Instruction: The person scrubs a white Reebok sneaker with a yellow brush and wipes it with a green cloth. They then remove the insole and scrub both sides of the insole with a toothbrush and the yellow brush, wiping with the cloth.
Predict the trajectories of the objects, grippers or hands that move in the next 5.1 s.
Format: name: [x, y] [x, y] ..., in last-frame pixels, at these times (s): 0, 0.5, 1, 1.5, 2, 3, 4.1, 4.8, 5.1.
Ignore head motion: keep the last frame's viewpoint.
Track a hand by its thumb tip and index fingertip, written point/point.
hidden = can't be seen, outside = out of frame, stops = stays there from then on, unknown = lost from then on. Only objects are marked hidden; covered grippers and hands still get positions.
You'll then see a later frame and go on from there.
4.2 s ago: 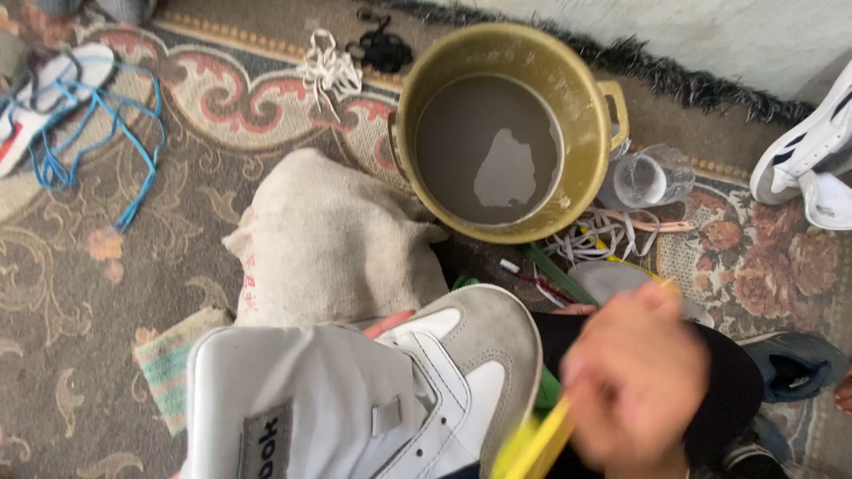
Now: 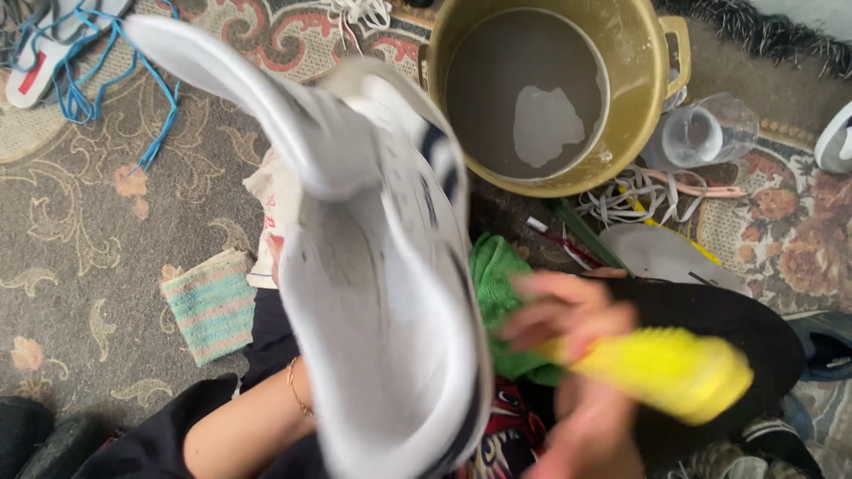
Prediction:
white Reebok sneaker: hidden hidden [344, 244] [273, 228] [225, 235] [371, 229] [520, 315] [529, 348] [527, 348]
yellow scrub brush: [632, 362] [573, 377] [531, 361] [466, 350] [498, 315] [756, 135] hidden [617, 212] [645, 239]
right hand: [543, 478]/[572, 354] [668, 390]/[564, 345] [582, 312]/[565, 339] [527, 324]/[537, 352] [544, 301]/[534, 320] [772, 152]/[779, 164] [522, 251]/[579, 295] [736, 75]/[749, 147] [686, 114]/[687, 180]

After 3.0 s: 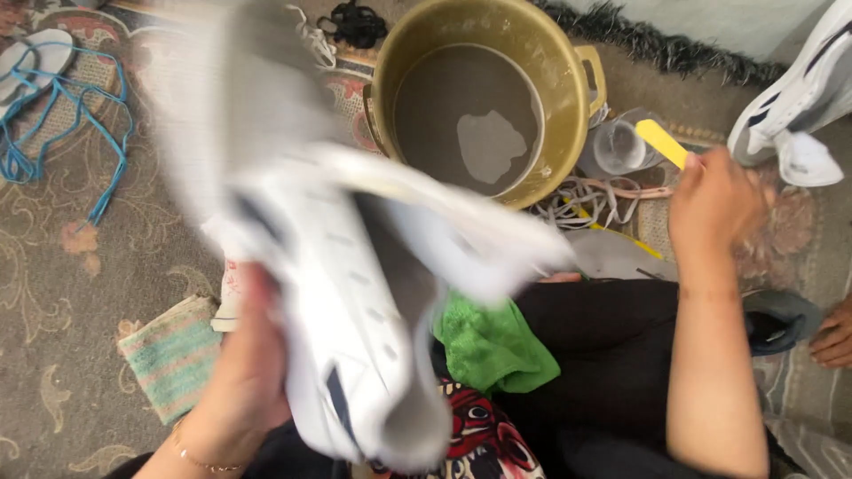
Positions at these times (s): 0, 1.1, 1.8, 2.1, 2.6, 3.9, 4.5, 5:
white Reebok sneaker: [333, 266] [478, 339] [488, 371] [486, 370] [487, 352] hidden [326, 194] [336, 195]
yellow scrub brush: [672, 150] [466, 365] [561, 244] [546, 262] [553, 249] [500, 245] [538, 246] [538, 246]
green cloth: [490, 346] [490, 346] [490, 346] [490, 346] [490, 346] [490, 346] [467, 323] [352, 305]
left hand: [252, 263]/[328, 242] [408, 345]/[436, 274] [408, 373]/[442, 292] [409, 379]/[444, 299] [406, 384]/[446, 310] unknown
right hand: [692, 161]/[699, 171] [467, 282]/[524, 317] [626, 119]/[649, 174] [592, 152]/[606, 204] [616, 166]/[599, 215] [515, 228]/[524, 261] [486, 334]/[483, 309] [347, 317]/[348, 283]

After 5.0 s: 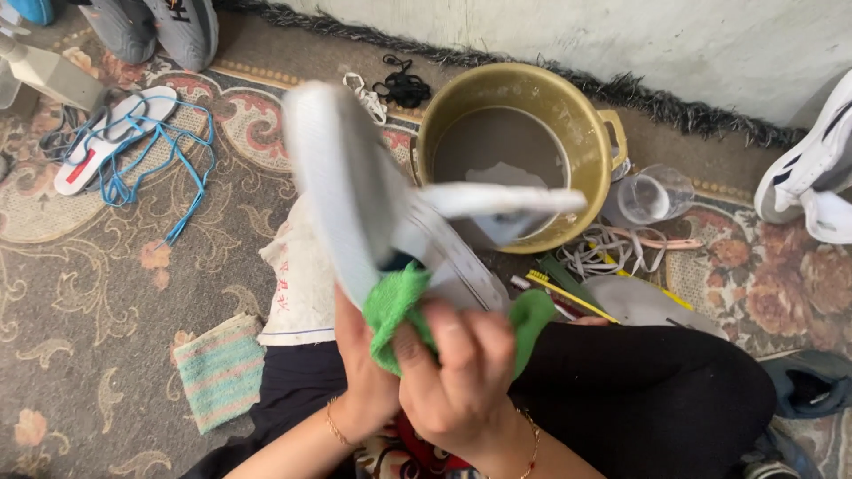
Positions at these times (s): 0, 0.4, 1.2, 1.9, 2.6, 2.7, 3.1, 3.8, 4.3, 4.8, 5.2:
white Reebok sneaker: [393, 233] [348, 209] [388, 254] [399, 270] [480, 353] [474, 359] [474, 395] [493, 391] [493, 393] [491, 377] [500, 381]
yellow scrub brush: [572, 297] [572, 297] [572, 297] [572, 297] [572, 297] [572, 297] [545, 271] [693, 220] [597, 250] [574, 381] [547, 419]
green cloth: [419, 317] [442, 378] [483, 377] [454, 315] stops
left hand: [386, 305]/[341, 252] [289, 243]/[324, 191] [320, 258]/[366, 220] [329, 240]/[381, 228] [437, 406]/[461, 319] [431, 408]/[459, 322] [433, 419]/[453, 350] [454, 444]/[480, 376] [473, 457]/[495, 396] [467, 407]/[491, 401] [477, 415]/[498, 410]
right hand: [401, 336]/[403, 307] [441, 390]/[436, 382] [491, 413]/[488, 390] [475, 436]/[499, 354] [646, 336]/[594, 343] [600, 272]/[592, 272] [561, 281]/[554, 282] [693, 217]/[688, 217] [594, 247]/[595, 259] [516, 430]/[532, 449] [552, 363]/[569, 399]

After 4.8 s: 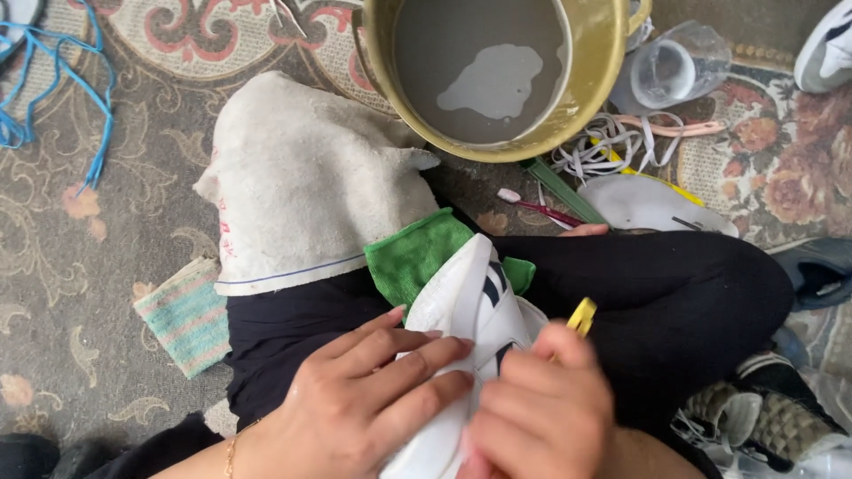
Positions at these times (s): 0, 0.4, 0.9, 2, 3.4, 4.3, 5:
white Reebok sneaker: [459, 353] [471, 354] [470, 351] [481, 358] [478, 356] [475, 363] [481, 362]
yellow scrub brush: [566, 343] [531, 393] [532, 420] [554, 414] [541, 396] [532, 449] [556, 449]
right hand: [486, 440]/[511, 434] [536, 341]/[558, 374] [529, 410]/[539, 411] [545, 409]/[551, 405] [544, 352]/[568, 380] [541, 371]/[577, 428] [543, 405]/[571, 455]

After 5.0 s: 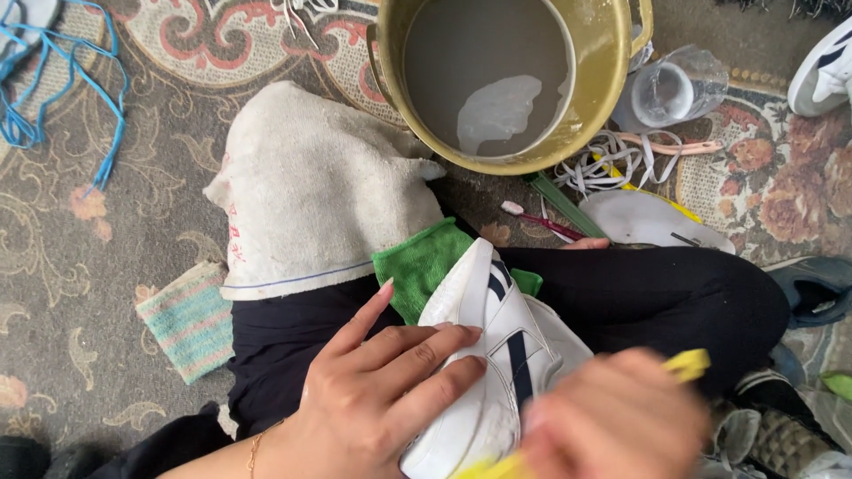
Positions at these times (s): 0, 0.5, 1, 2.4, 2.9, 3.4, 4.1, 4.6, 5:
yellow scrub brush: [559, 436] [587, 420] [596, 423] [594, 418] [560, 430] [560, 412] [553, 426] [513, 337] [500, 365]
left hand: [440, 402]/[475, 366] [439, 390]/[476, 366] [438, 388]/[472, 366] [437, 392]/[476, 366] [444, 395]/[497, 366] [455, 392]/[505, 367] [467, 393]/[513, 363] [420, 382]/[459, 335] [418, 379]/[454, 328]
right hand: [546, 395]/[572, 446] [533, 430]/[545, 446] [541, 435]/[557, 438] [496, 447]/[542, 449] [556, 371]/[593, 428] [551, 380]/[561, 398] [547, 364]/[564, 400] [514, 327]/[537, 349] [505, 324]/[532, 349]

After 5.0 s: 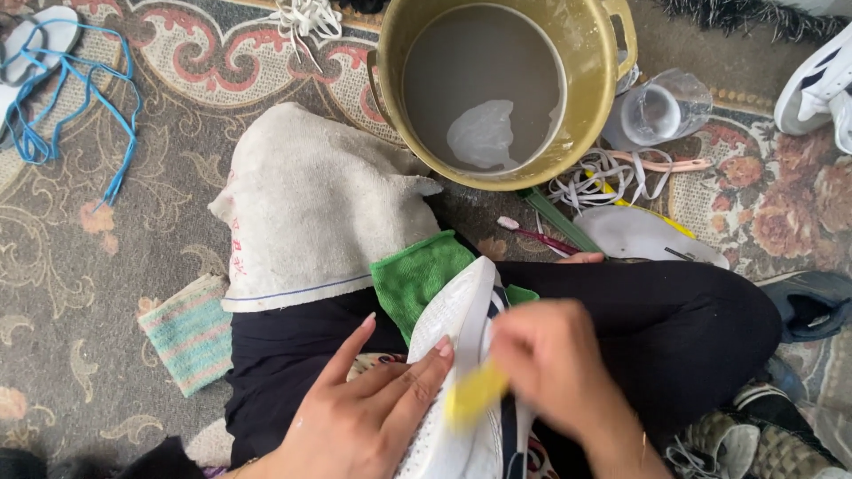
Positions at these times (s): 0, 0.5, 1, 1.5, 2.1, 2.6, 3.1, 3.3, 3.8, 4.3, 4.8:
white Reebok sneaker: [466, 373] [411, 341] [241, 321] [345, 310] [354, 345] [336, 327] [365, 351] [280, 251] [267, 202] [311, 222] [393, 290]
yellow scrub brush: [490, 383] [586, 259] [543, 342] [824, 329] [346, 198] [376, 319] [397, 190] [552, 176] [513, 265] [491, 301] [699, 188]
green cloth: [419, 274] [419, 274] [419, 350] [614, 336] [413, 358] [320, 347] [425, 266] [494, 271] [445, 346] stops
left hand: [408, 398]/[444, 347] [331, 449]/[386, 283] outside/[167, 226] [165, 395]/[280, 182] [298, 410]/[302, 233] [343, 436]/[305, 194] [354, 434]/[277, 259] [162, 309]/[152, 146] [200, 242]/[227, 179] [174, 203]/[248, 153] [308, 229]/[371, 219]
right hand: [495, 343]/[522, 368] [587, 235]/[615, 282] [471, 323]/[477, 295] [708, 346]/[689, 223] [352, 223]/[393, 233] [359, 320]/[375, 276] [375, 230]/[403, 211] [512, 217]/[514, 200] [504, 273]/[490, 270] [482, 307]/[468, 309] [698, 201]/[704, 175]

